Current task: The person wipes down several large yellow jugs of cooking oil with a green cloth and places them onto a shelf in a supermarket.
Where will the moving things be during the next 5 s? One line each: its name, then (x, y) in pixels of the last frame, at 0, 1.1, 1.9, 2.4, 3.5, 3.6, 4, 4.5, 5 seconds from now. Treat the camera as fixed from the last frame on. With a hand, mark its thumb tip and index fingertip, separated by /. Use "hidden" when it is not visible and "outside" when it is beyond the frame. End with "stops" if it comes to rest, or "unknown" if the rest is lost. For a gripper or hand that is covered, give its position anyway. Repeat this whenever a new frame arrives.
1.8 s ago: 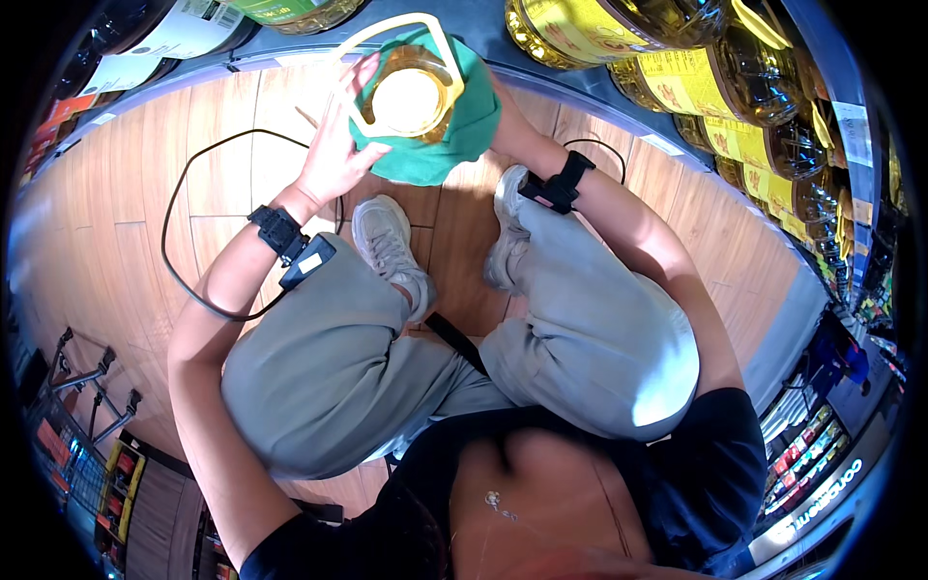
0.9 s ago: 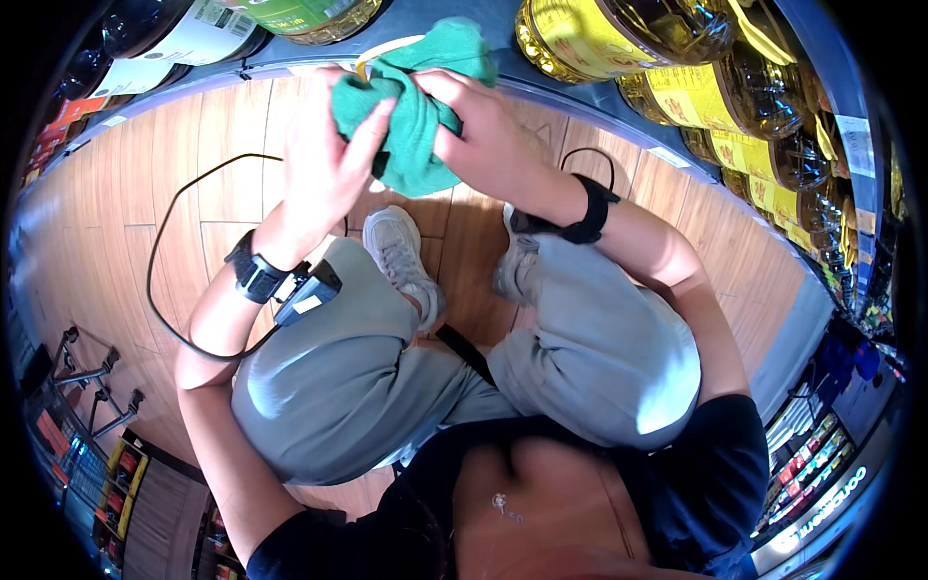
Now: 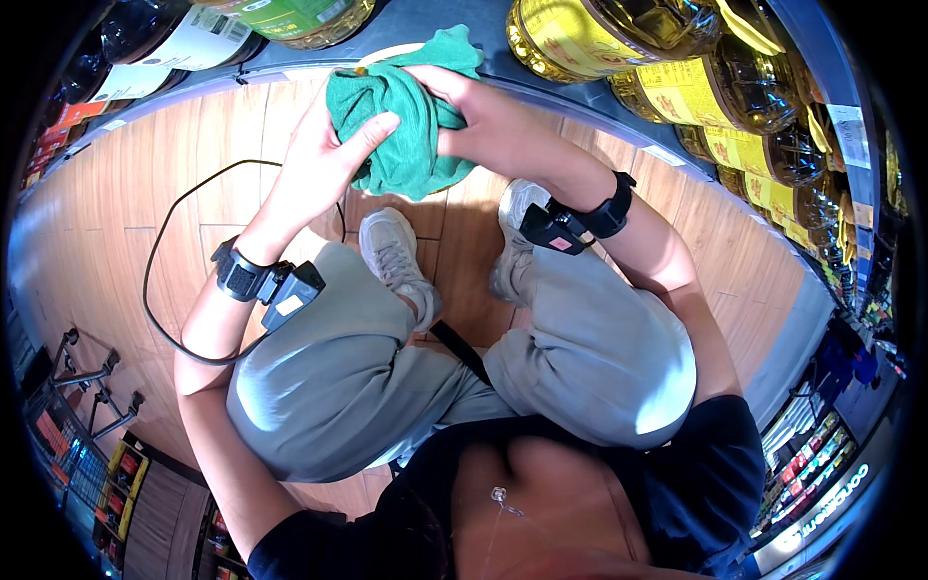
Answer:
green cloth: (406, 123) (405, 172) (424, 171) (424, 169) (421, 171) (430, 166) (473, 145) (593, 194) (610, 183)
oil jug with yellow handle: (406, 113) (405, 114) (408, 115) (404, 111) (400, 123) (406, 119) (415, 132) (532, 147) (527, 153)
left hand: (390, 118)/(381, 87) (326, 116)/(326, 88) (362, 144)/(403, 146) (353, 87)/(383, 89) (344, 165)/(352, 181) (341, 128)/(358, 157) (365, 126)/(418, 139) (465, 116)/(498, 151) outside
right hand: (411, 132)/(383, 79) (465, 113)/(462, 79) (492, 135)/(470, 124) (453, 87)/(436, 62) (446, 34)/(448, 43) (416, 49)/(428, 62) (462, 99)/(451, 106) (614, 153)/(601, 155) (619, 126)/(605, 134)

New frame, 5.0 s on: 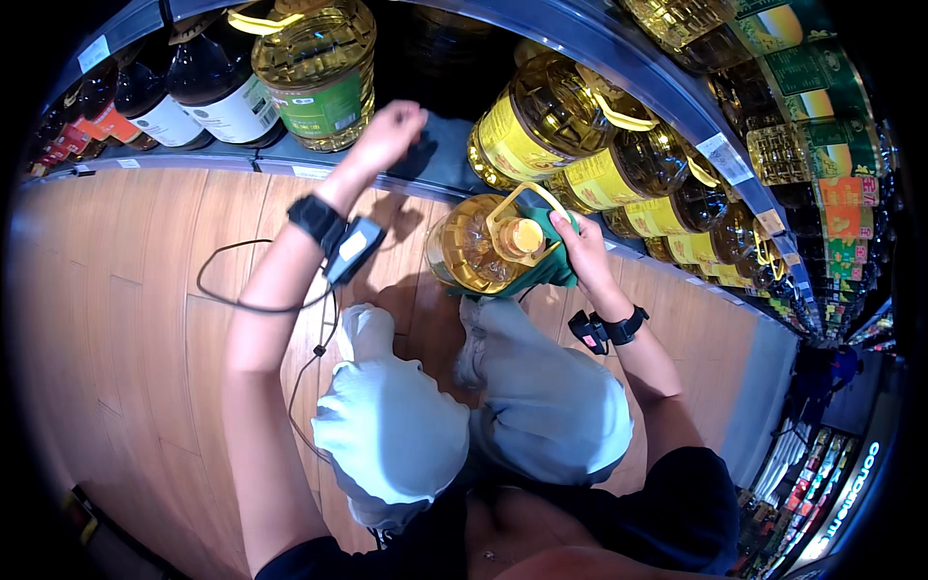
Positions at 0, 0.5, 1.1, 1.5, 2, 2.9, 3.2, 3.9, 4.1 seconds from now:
green cloth: (548, 261) (537, 255) (539, 257) (538, 258) (535, 257) (541, 256) (542, 251) (551, 252) (584, 226)
oil jug with yellow handle: (483, 244) (475, 254) (465, 255) stops
oil jug with yellow handle: hidden hidden hidden hidden hidden (448, 79) (459, 79) (481, 106) (471, 111)
left hand: (425, 114)/(419, 114) (423, 15)/outside (404, 4)/outside outside (390, 12)/outside (418, 131)/(421, 85) (418, 99)/(427, 69) (456, 78)/(466, 90) (436, 24)/(457, 41)
right hand: (551, 215)/(541, 224) (538, 215)/(527, 219) (535, 213)/(526, 219) (534, 210)/(522, 214) (533, 211)/(520, 216) (535, 210)/(531, 219) (536, 208)/(535, 215) (543, 211)/(544, 216) (596, 206)/(595, 204)

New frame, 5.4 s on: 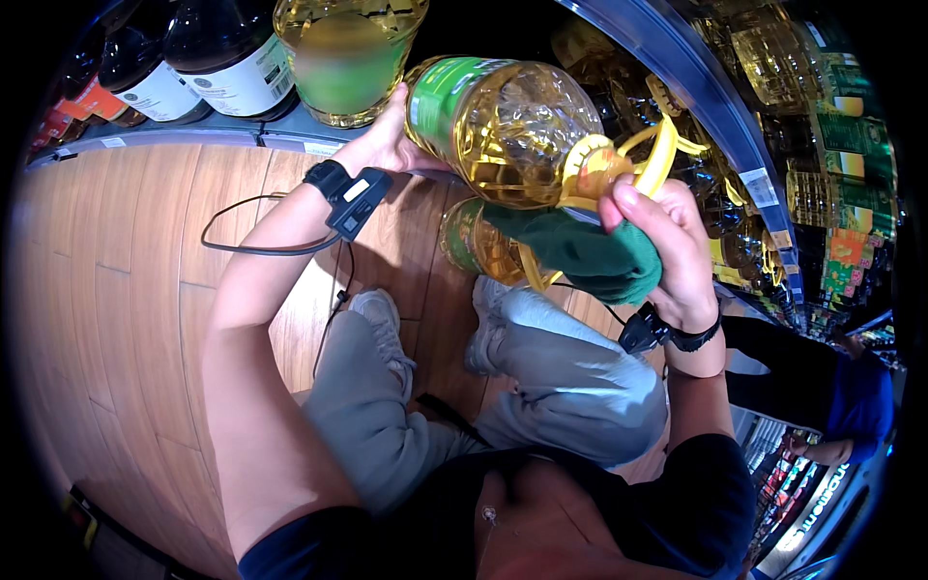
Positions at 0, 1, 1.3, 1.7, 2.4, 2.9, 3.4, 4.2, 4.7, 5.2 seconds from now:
green cloth: (587, 251) (462, 309) (449, 293) (445, 299) (443, 436) (420, 365) (397, 313) (384, 260) (389, 262) (385, 246)
oil jug with yellow handle: (510, 128) (382, 227) (370, 224) (357, 298) (405, 361) (445, 406) (445, 406) (383, 246) (390, 253) (373, 236)
left hand: (409, 86)/(446, 119) (342, 251)/(388, 235) (346, 245)/(386, 239) (246, 255)/(254, 248) (183, 574)/(195, 543) (330, 426)/(321, 344) (299, 337)/(306, 329) (335, 192)/(361, 170) (352, 251)/(333, 219) (326, 204)/(330, 179)
right hand: (620, 198)/(606, 232) (400, 281)/(424, 285) (377, 266)/(402, 270) (367, 264)/(354, 241) (564, 382)/(529, 316) (527, 226)/(450, 224) (531, 227)/(514, 214) (397, 182)/(385, 169) (408, 233)/(403, 207) (376, 165)/(367, 157)

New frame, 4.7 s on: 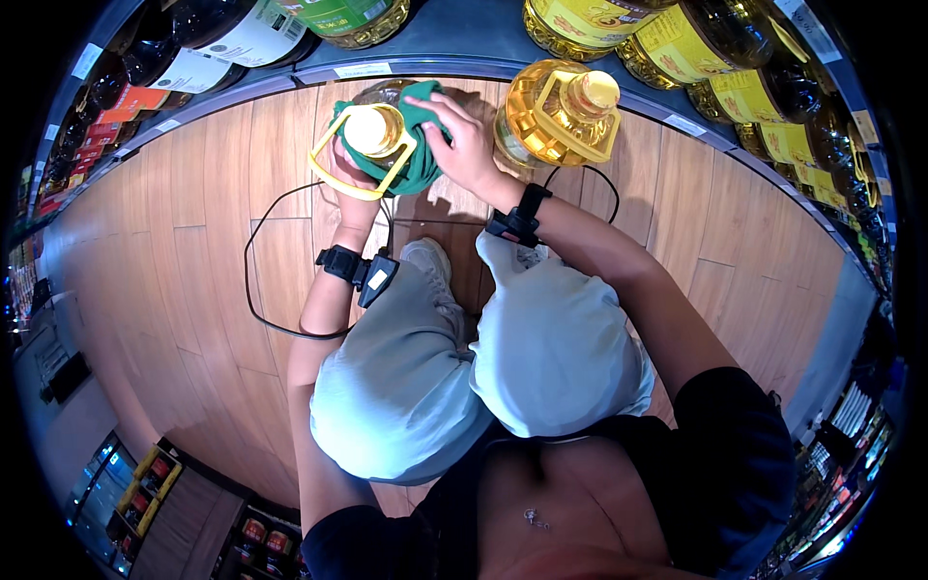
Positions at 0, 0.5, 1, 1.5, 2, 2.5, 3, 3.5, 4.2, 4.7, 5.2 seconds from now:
green cloth: (415, 152) (417, 142) (416, 152) (406, 153) (401, 144) (440, 142) (533, 170) (560, 183) (557, 191) (553, 177) (560, 182)
oil jug with yellow handle: (384, 128) (377, 122) (381, 123) (399, 120) (403, 124) (467, 113) (568, 135) (596, 150) (599, 148) (581, 139) (592, 142)
left hand: (375, 147)/(356, 124) (347, 112)/(354, 93) (347, 130)/(343, 105) (347, 121)/(347, 107) (317, 120)/(334, 110) (373, 95)/(388, 91) (488, 94)/(498, 102) (549, 102)/(554, 69) (549, 134)/(543, 95) (535, 99)/(543, 78) (555, 131)/(556, 88)
right hand: (428, 120)/(416, 96) (390, 69)/(384, 66) (445, 97)/(444, 81) (435, 114)/(426, 93) (435, 93)/(429, 78) (490, 106)/(495, 83) (603, 142)/(603, 122) (612, 174)/(628, 147) (568, 197)/(579, 168) (598, 159)/(612, 131) (582, 171)/(601, 139)

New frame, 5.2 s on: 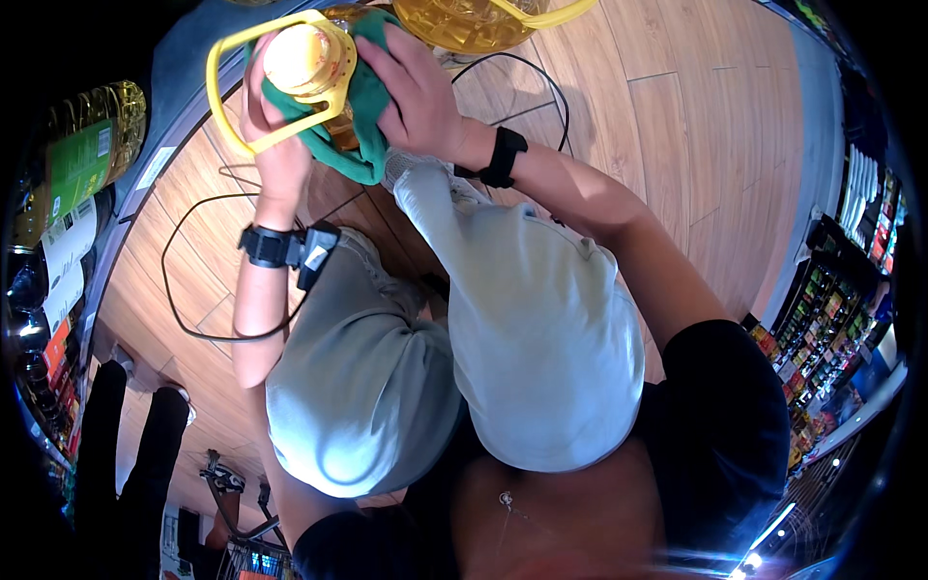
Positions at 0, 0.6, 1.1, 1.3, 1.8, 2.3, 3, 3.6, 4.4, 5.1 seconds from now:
green cloth: (355, 130) (349, 140) (341, 119) (350, 123) (370, 134) (350, 123) (344, 129) (322, 151) (376, 121) (630, 37)
oil jug with yellow handle: (326, 75) (322, 80) (322, 69) (330, 77) (336, 80) (321, 79) (326, 78) (319, 99) stops
left hand: (309, 83)/(275, 42) (276, 105)/(265, 79) (314, 65)/(307, 19) (288, 43)/(308, 16) (332, 94)/(268, 47) (264, 44)/(288, 16) (290, 47)/(301, 15) (156, 221)/(159, 209) (320, 89)/(320, 14) unknown
right hand: (380, 94)/(362, 48) (400, 70)/(384, 25) (373, 39)/(342, 5) (380, 34)/(352, 4) (403, 98)/(381, 50) (397, 55)/(366, 20) (385, 53)/(341, 18) (442, 94)/(423, 50) (438, 67)/(421, 42) (717, 64)/(694, 39)

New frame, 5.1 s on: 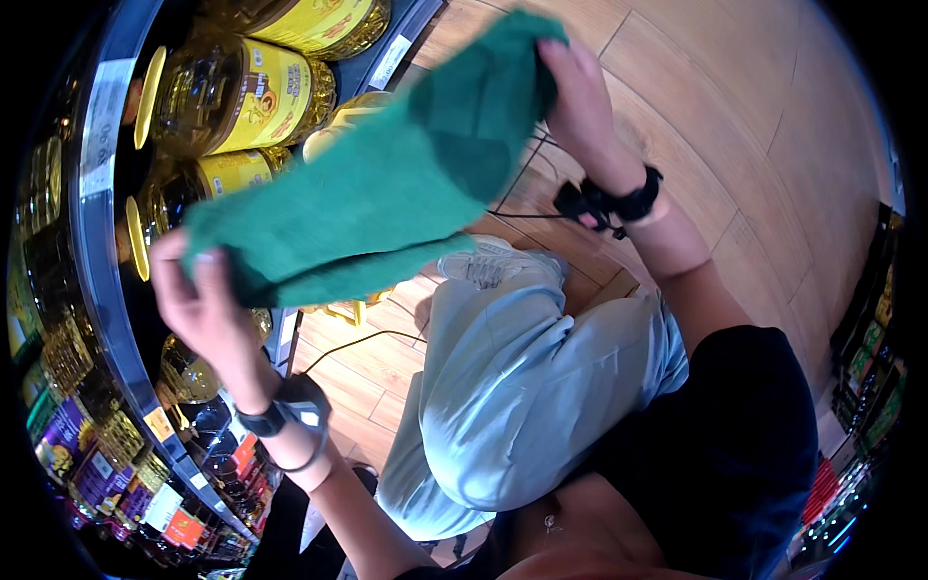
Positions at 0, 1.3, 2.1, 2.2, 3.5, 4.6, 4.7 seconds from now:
green cloth: (384, 188) (352, 150) (304, 196) (308, 191) (315, 185) (317, 176) (313, 174)
left hand: (205, 254)/(202, 250) (292, 204)/(297, 187) (284, 234)/(288, 212) (287, 228)/(291, 211) (270, 303)/(242, 247) (281, 308)/(246, 266) (315, 300)/(284, 269)
right hand: (532, 39)/(499, 40) (351, 106)/(338, 116) (300, 119)/(300, 134) (302, 118)/(307, 133) (351, 105)/(336, 101) (400, 80)/(386, 71) (431, 55)/(405, 49)

